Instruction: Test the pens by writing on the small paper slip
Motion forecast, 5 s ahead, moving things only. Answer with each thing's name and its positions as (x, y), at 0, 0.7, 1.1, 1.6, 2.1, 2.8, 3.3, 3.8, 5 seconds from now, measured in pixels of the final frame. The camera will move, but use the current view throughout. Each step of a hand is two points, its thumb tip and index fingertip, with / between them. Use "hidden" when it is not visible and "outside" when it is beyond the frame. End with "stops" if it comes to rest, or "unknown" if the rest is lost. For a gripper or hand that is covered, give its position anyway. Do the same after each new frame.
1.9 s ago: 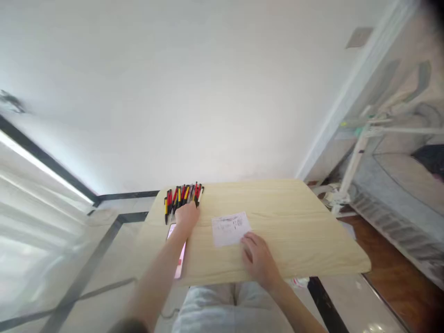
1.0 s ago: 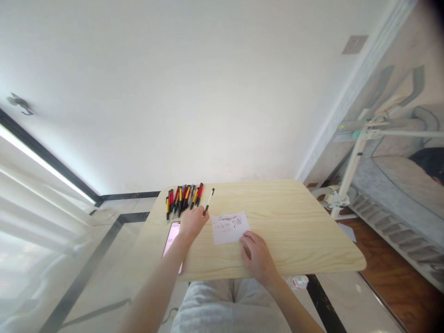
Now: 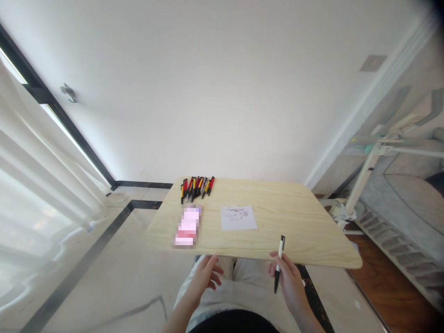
white pen with black grip: (279, 263) (312, 270) (314, 269) (317, 270) (319, 271) (318, 271) (254, 231) (236, 215) (230, 219)
left hand: (216, 254)/(220, 261) (209, 246)/(213, 258) (209, 247)/(206, 266) (208, 247)/(207, 266) (208, 247)/(206, 266) (207, 247)/(207, 267) (235, 237)/(237, 249) (232, 211)/(233, 226) (229, 214)/(232, 225)
right hand: (278, 257)/(273, 254) (306, 254)/(310, 268) (306, 254)/(312, 268) (308, 257)/(313, 271) (308, 259)/(314, 275) (309, 261)/(313, 277) (256, 236)/(256, 240) (244, 222)/(241, 217) (249, 320)/(227, 306)

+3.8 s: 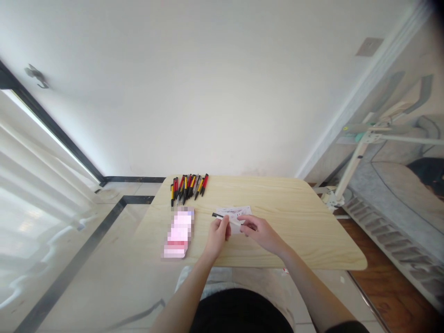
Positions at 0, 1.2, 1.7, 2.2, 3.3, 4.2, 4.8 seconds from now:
white pen with black grip: (232, 220) (226, 224) (229, 225) (229, 226) (230, 225) (225, 228) (225, 227)
left hand: (228, 216)/(229, 232) (225, 219)/(227, 231) (227, 220)/(229, 231) (227, 220)/(230, 231) (228, 221)/(230, 234) (226, 221)/(224, 240) (225, 219)/(225, 239)
right hand: (241, 228)/(237, 221) outside unknown

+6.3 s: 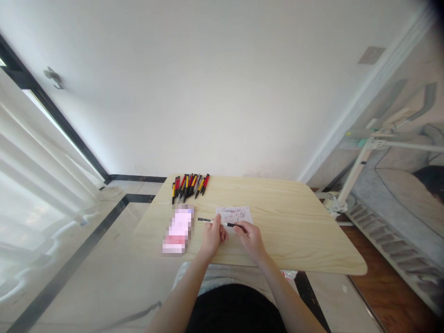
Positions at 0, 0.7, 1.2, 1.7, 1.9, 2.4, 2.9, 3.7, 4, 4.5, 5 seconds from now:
right hand: (237, 226)/(233, 227) (246, 220)/(239, 222) (245, 222)/(240, 231) (243, 222)/(239, 232) (242, 222)/(239, 232) stops

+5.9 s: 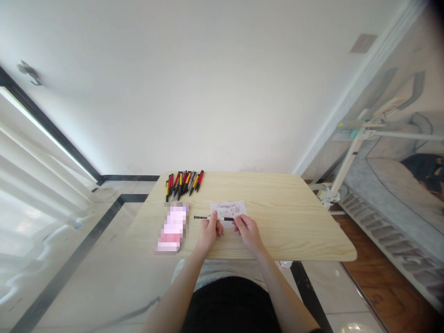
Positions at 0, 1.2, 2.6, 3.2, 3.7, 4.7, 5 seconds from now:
right hand: (237, 218)/(233, 226) (236, 219)/(233, 222) (235, 219)/(233, 216) (236, 217)/(234, 228) stops

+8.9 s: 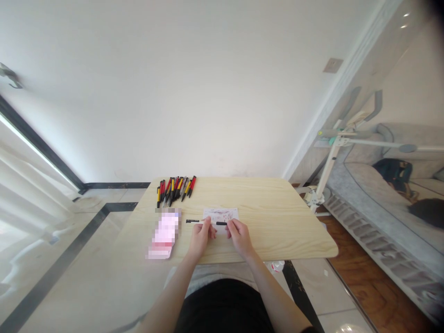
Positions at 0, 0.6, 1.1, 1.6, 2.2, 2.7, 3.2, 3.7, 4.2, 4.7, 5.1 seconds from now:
right hand: (230, 221)/(226, 231) (229, 222)/(225, 230) (233, 219)/(226, 222) (230, 221)/(227, 231) (230, 222)/(227, 230) (229, 222)/(227, 225) (229, 222)/(227, 220) (227, 225)/(224, 225) stops

